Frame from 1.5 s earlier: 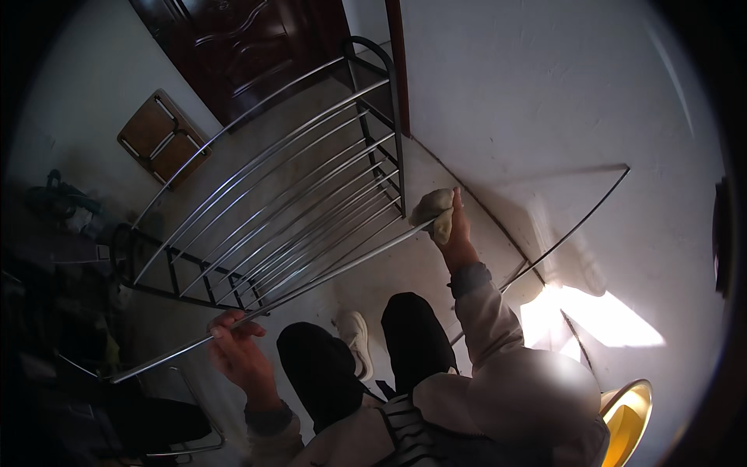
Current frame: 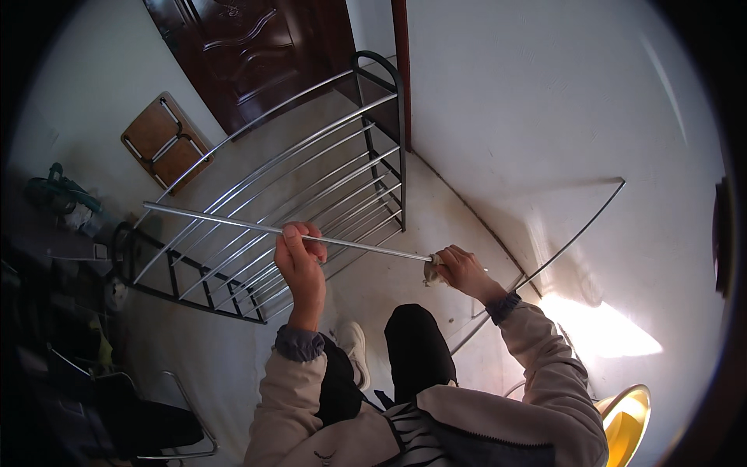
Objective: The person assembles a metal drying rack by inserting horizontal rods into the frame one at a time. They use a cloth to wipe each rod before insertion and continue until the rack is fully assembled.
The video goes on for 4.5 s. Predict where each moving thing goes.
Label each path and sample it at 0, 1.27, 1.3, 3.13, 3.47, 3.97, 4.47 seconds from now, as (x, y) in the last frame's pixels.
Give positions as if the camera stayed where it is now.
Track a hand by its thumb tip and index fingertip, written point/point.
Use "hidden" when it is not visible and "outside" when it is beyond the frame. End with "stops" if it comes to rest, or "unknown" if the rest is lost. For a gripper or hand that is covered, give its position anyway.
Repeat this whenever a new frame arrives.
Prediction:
silver metal rod: (379, 250) (332, 259) (331, 262) (393, 266) (376, 283) (369, 285) (364, 290)
beige wiping cloth: (433, 271) (439, 267) (440, 268) (446, 235) (465, 228) (465, 230) (456, 237)
left hand: (287, 226)/(307, 233) (179, 246)/(207, 256) (153, 255)/(182, 261) (327, 310)/(323, 304) (308, 324)/(303, 321) (303, 324)/(296, 322) (300, 329)/(294, 327)
right hand: (432, 266)/(438, 257) (441, 266)/(443, 258) (447, 268)/(448, 261) (467, 215)/(451, 217) (486, 211)/(470, 212) (481, 211)/(468, 213) (478, 213)/(467, 217)

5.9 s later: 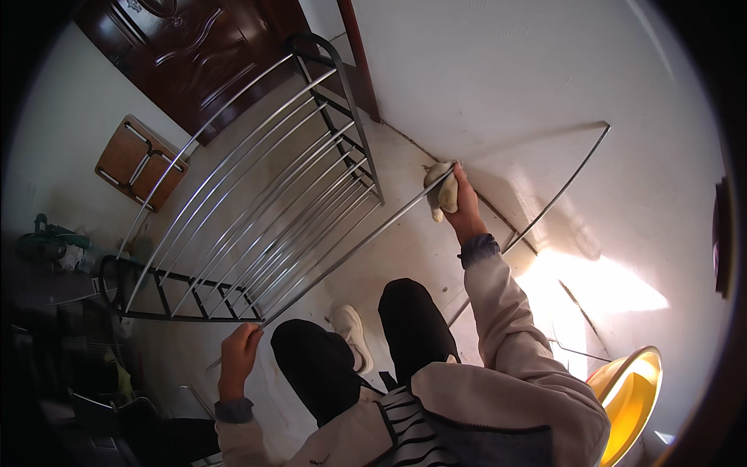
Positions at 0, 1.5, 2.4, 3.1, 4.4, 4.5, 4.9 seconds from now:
beige wiping cloth: (441, 190) (445, 208) (406, 209) (413, 209) (437, 199) (445, 196) (388, 236)
left hand: (260, 332)/(255, 330) (324, 267)/(319, 262) (340, 261)/(334, 262) (351, 261)/(343, 266) (349, 264)/(345, 271) (349, 263)/(345, 269) (362, 252)/(358, 252)
right hand: (457, 165)/(441, 165) (448, 185)/(438, 185) (430, 177)/(416, 182) (437, 176)/(423, 181) (452, 171)/(439, 174) (460, 172)/(447, 172) (406, 203)/(389, 210)

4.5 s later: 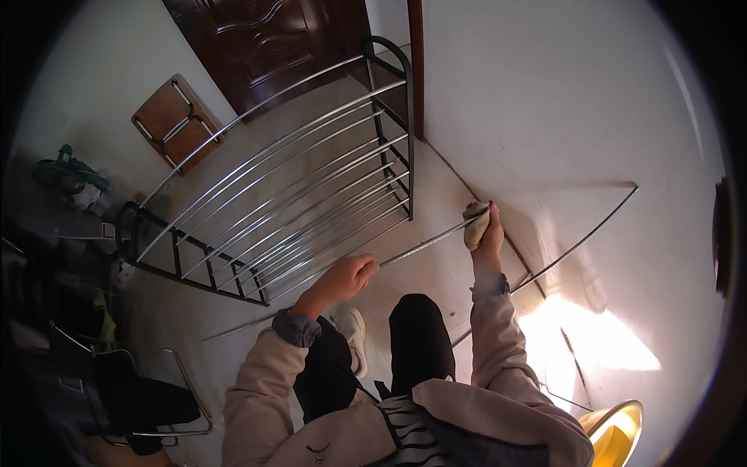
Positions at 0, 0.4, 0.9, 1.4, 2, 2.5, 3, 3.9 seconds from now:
silver metal rod: (350, 276) (358, 271) (410, 236) (361, 207) (329, 253) (329, 236) (348, 242) (352, 241)
beige wiping cloth: (475, 224) (415, 250) (451, 229) (411, 215) (438, 236) (416, 250) (436, 229) (396, 249)
left hand: (376, 266)/(370, 272) (390, 259)/(385, 258) (358, 265)/(350, 264) (330, 236)/(329, 212) (192, 270)/(214, 269) (274, 244)/(289, 242) (302, 248)/(317, 247) (380, 240)/(370, 233)
right hand: (493, 204)/(481, 202) (439, 223)/(421, 226) (473, 206)/(458, 205) (379, 231)/(383, 219) (437, 245)/(438, 237) (438, 225)/(421, 227) (456, 201)/(440, 204) (418, 214)/(403, 215)

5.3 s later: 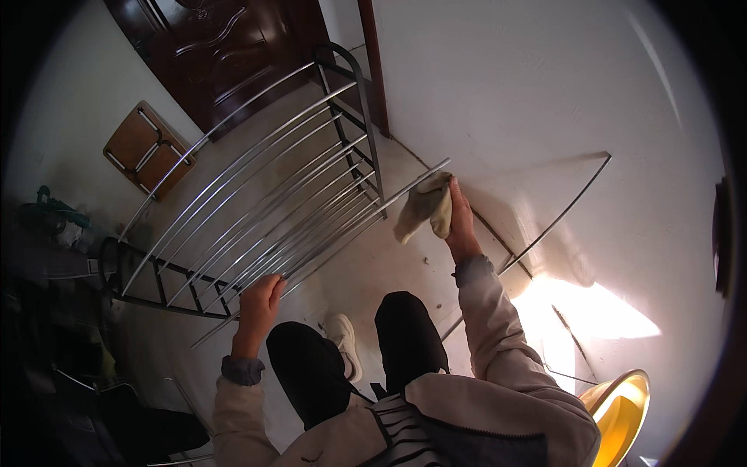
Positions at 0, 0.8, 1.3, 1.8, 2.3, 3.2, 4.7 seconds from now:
silver metal rod: (321, 256) (350, 233) (282, 284) (300, 249) (294, 199) (268, 208) (264, 186)
beige wiping cloth: (427, 207) (385, 225) (426, 228) (450, 258) (382, 225) (332, 200) (335, 173)
left hand: (283, 283)/(280, 278) (315, 242)/(313, 225) (167, 310)/(189, 311) (193, 297)/(208, 296) (188, 254)/(199, 254) (175, 253)/(184, 254) (197, 244)/(199, 245)
right hand: (454, 180)/(436, 181) (340, 246)/(344, 237) (418, 242)/(422, 237) (433, 238)/(429, 232) (377, 177)/(365, 176) (320, 157)/(310, 154) (330, 137)/(320, 142)

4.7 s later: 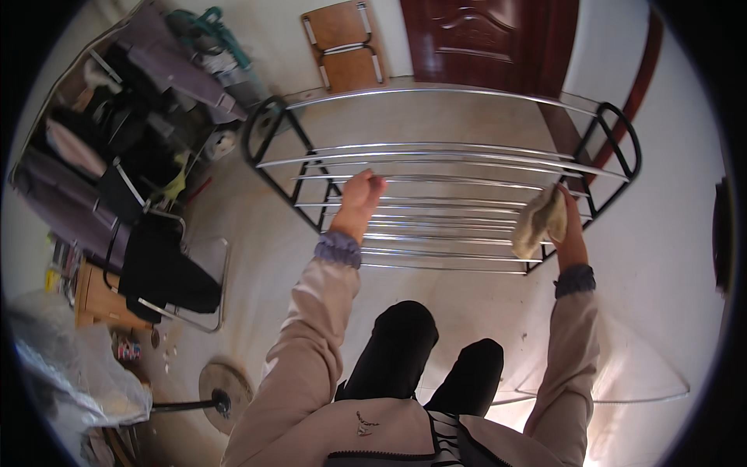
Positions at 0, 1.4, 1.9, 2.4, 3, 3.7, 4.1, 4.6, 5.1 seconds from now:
silver metal rod: (619, 402) (619, 402) (619, 402) (619, 402) (619, 400) (532, 330) (439, 286) (520, 314) (496, 320)
beige wiping cloth: (540, 221) (553, 231) (559, 268) (571, 401) (633, 384) (526, 325) (557, 385) (579, 341) (558, 342)
left hand: (368, 170)/(370, 173) (366, 180)/(369, 175) (371, 195)/(370, 180) (441, 218)/(449, 210) (501, 286)/(505, 284) (501, 271)/(507, 281) (228, 198)/(253, 195) (534, 292)/(529, 300) (557, 328)/(558, 322)
right hand: (560, 188)/(548, 183) (574, 197)/(562, 192) (587, 239)/(570, 232) (597, 412)/(590, 401) (649, 378)/(642, 381) (518, 328)/(532, 330) (556, 387)/(559, 384) (611, 347)/(596, 330) (581, 343)/(572, 323)

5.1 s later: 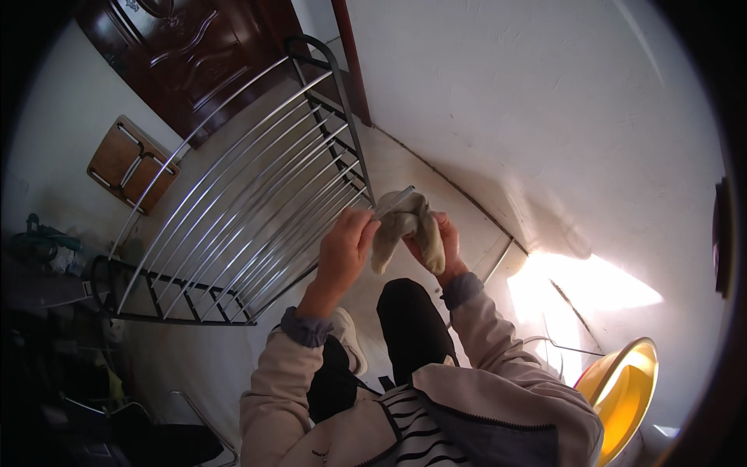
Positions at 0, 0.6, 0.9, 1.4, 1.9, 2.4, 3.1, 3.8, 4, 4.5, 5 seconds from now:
silver metal rod: (313, 269) (321, 277) (307, 281) (328, 269) (313, 264) (326, 259) (332, 247) (322, 243) (317, 249) (329, 257) (354, 240)
beige wiping cloth: (407, 229) (397, 222) (469, 175) (416, 200) (411, 205) (412, 206) (368, 218) (408, 210) (414, 206) (383, 221) (414, 209)
left hand: (375, 224)/(372, 219) (373, 237)/(369, 237) (355, 236)/(352, 238) (369, 229)/(370, 221) (362, 225)/(356, 214) (370, 223)/(365, 218) (339, 206)/(345, 200) (350, 217)/(350, 210) (348, 218)/(346, 201) (369, 237)/(360, 213) (366, 238)/(360, 237)
right hand: (427, 209)/(404, 205) (413, 199)/(403, 202) (500, 162)/(487, 160) (439, 197)/(425, 193) (433, 193)/(419, 190) (436, 186)/(416, 190) (403, 250)/(398, 225) (442, 213)/(427, 194) (434, 209)/(417, 187) (389, 217)/(380, 207) (417, 199)/(404, 201)

